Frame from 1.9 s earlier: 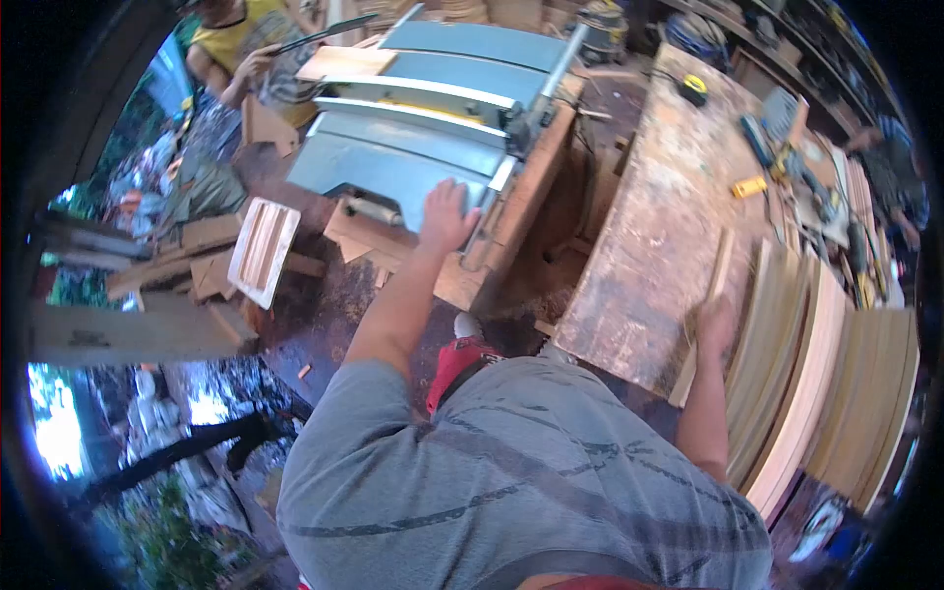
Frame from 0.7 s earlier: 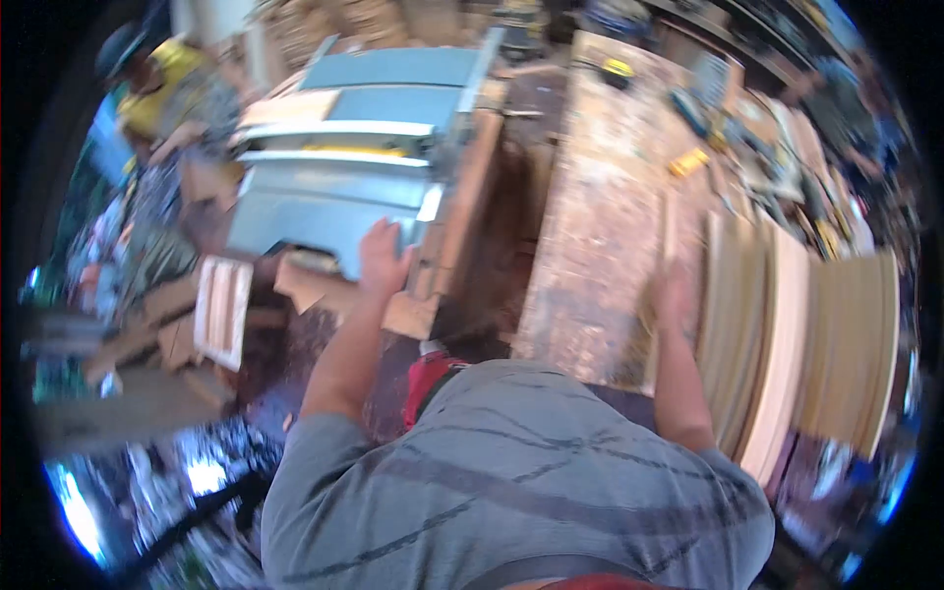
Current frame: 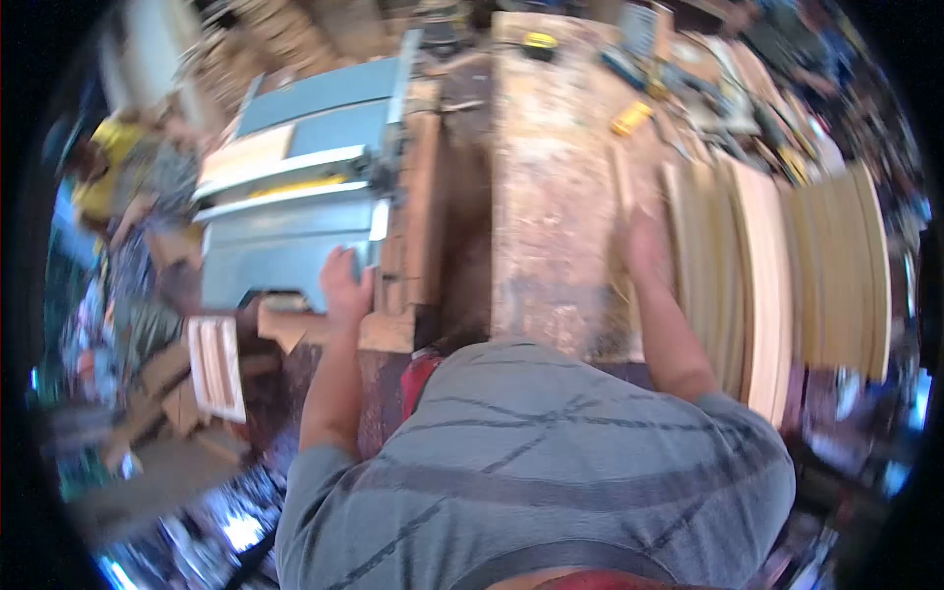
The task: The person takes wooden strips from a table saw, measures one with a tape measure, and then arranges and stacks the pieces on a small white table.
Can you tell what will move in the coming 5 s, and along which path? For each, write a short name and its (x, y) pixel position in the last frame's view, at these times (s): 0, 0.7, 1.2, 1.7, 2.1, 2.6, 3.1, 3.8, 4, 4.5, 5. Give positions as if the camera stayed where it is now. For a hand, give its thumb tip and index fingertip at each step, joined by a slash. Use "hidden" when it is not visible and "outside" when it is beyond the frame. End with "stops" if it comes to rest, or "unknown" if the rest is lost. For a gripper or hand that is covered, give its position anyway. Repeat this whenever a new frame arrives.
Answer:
thin pale wooden strip: (628, 236) (647, 233) (627, 231) (635, 196) (635, 196) (635, 196) (635, 196) (635, 196) (635, 196) (635, 196) (653, 241)
thin pale wooden strip: hidden hidden hidden hidden hidden hidden (389, 154) (586, 147) (609, 214) (596, 243) (596, 243)
right hand: (620, 227)/(633, 214) (636, 227)/(640, 228) (629, 222)/(641, 210) (531, 220)/(531, 207) (530, 211)/(529, 204) (474, 192)/(475, 179) (420, 149)/(423, 161) (652, 133)/(645, 141) (651, 134)/(655, 141) (626, 203)/(640, 198) (624, 234)/(635, 228)

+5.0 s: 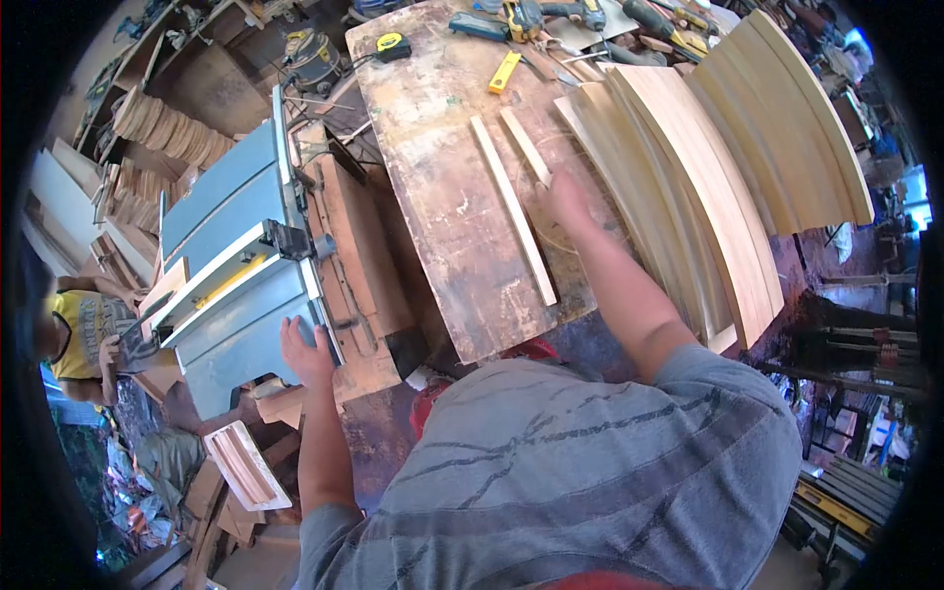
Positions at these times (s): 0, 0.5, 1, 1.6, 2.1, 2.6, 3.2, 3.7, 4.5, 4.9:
thin pale wooden strip: (550, 187) (523, 200) (492, 204) (502, 196) (546, 176) stops
thin pale wooden strip: (516, 209) (516, 209) (506, 202) (506, 197) (541, 180) stops
thin pale wooden strip: hidden hidden hidden hidden hidden hidden hidden hidden (360, 171) (503, 162)
right hand: (538, 188)/(548, 177) (508, 200)/(524, 182) (496, 195)/(509, 172) (494, 196)/(492, 161) (540, 178)/(537, 147) (508, 184)/(507, 152) (442, 222)/(437, 197) (353, 208)/(358, 207) (410, 137)/(406, 142) (501, 83)/(510, 95)

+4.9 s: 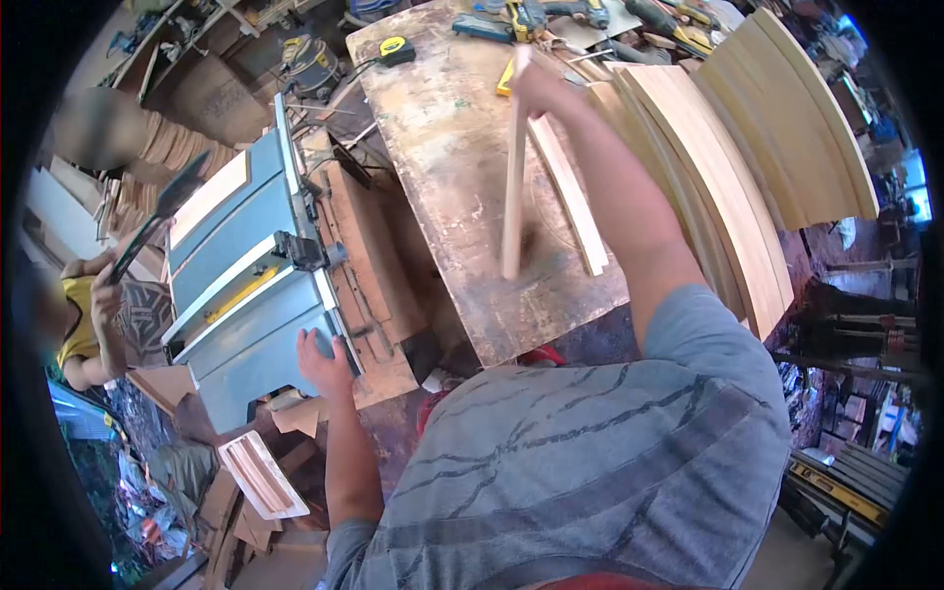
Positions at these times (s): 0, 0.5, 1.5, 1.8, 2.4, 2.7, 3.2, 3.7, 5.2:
thin pale wooden strip: (574, 187) (574, 187) (546, 194) (538, 189) (538, 189) (538, 189) (538, 189) (587, 188) (586, 187)
thin pale wooden strip: (565, 192) (565, 192) (537, 198) (529, 194) (529, 194) (529, 194) (529, 194) (580, 192) (579, 191)
thin pale wooden strip: (516, 165) (518, 201) (528, 202) (521, 199) (521, 199) (521, 199) (521, 199) (572, 196) (571, 195)
right hand: (513, 86)/(521, 99) (509, 199)/(522, 175) (534, 227)/(540, 189) (535, 257)/(546, 208) (583, 293)/(560, 259) (581, 292)/(562, 261) (535, 251)/(533, 207) (575, 225)/(580, 192) (394, 162)/(389, 169)

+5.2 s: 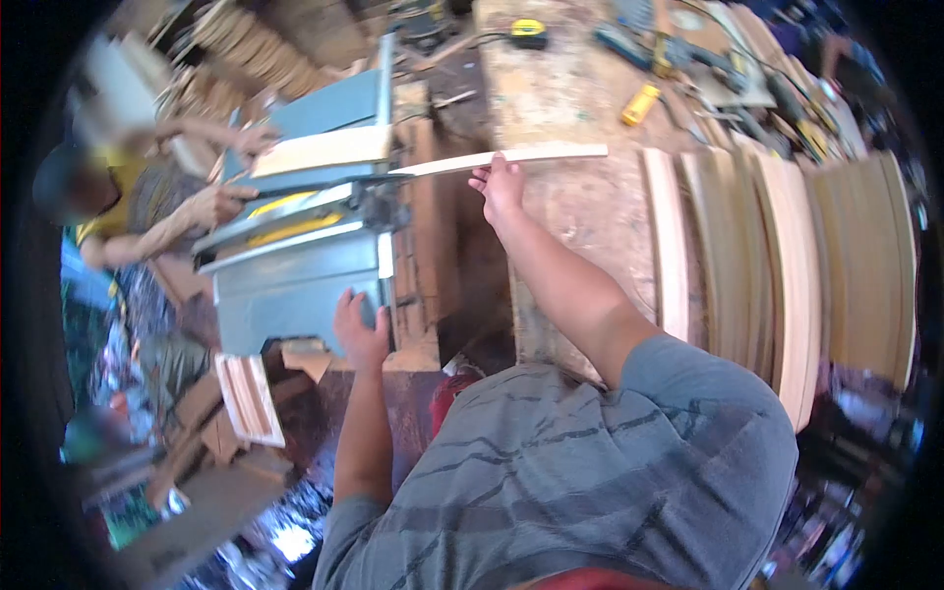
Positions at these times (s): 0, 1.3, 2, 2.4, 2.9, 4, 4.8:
thin pale wooden strip: (499, 156) (650, 254) stops
right hand: (500, 152)/(492, 157) (649, 267)/(677, 236) (641, 265)/(666, 239) (549, 285)/(558, 257) (551, 284)/(559, 257) (543, 253)/(549, 222) (545, 253)/(550, 223)

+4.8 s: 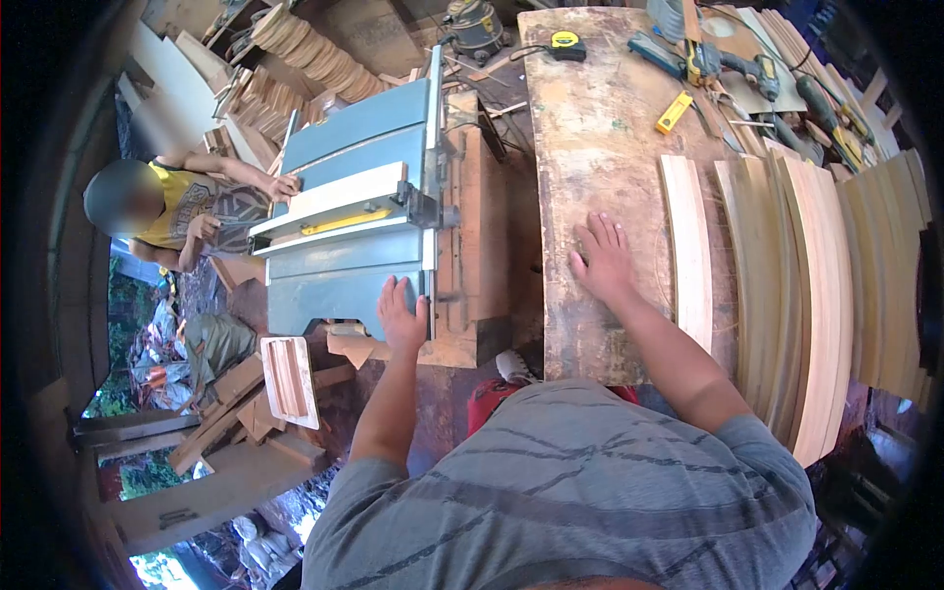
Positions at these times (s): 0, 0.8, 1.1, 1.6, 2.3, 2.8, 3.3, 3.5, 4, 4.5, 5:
thin pale wooden strip: hidden hidden (422, 184) (496, 165) (649, 262) (661, 263) stops
right hand: (576, 254)/(582, 225) (469, 207)/(474, 205) (451, 180)/(452, 190) (542, 157)/(541, 158) (648, 188)/(656, 177) (648, 280)/(689, 241) (662, 283)/(696, 248) (660, 280)/(695, 248) (649, 225)/(675, 194) (654, 182)/(660, 152) (652, 185)/(660, 154)

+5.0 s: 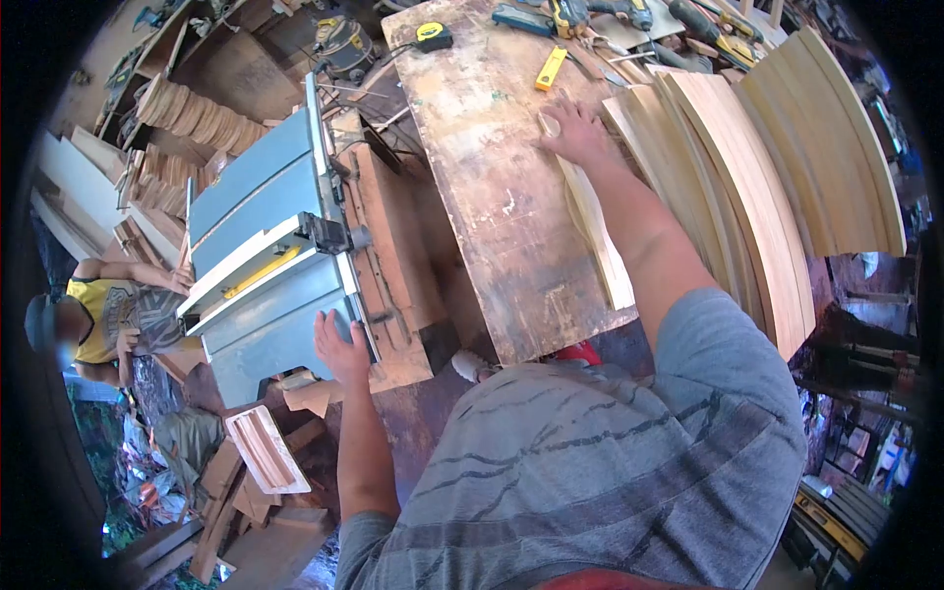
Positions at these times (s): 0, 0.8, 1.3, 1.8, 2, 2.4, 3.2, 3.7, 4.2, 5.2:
thin pale wooden strip: hidden hidden hidden hidden hidden hidden (413, 149) (448, 147) (566, 206) hidden
right hand: (546, 141)/(546, 110) (545, 140)/(544, 108) (547, 139)/(544, 107) (546, 141)/(545, 110) (547, 141)/(546, 108) (543, 142)/(544, 110) (435, 165)/(425, 139) (494, 153)/(491, 136) (579, 259)/(589, 230) (457, 93)/(458, 70)

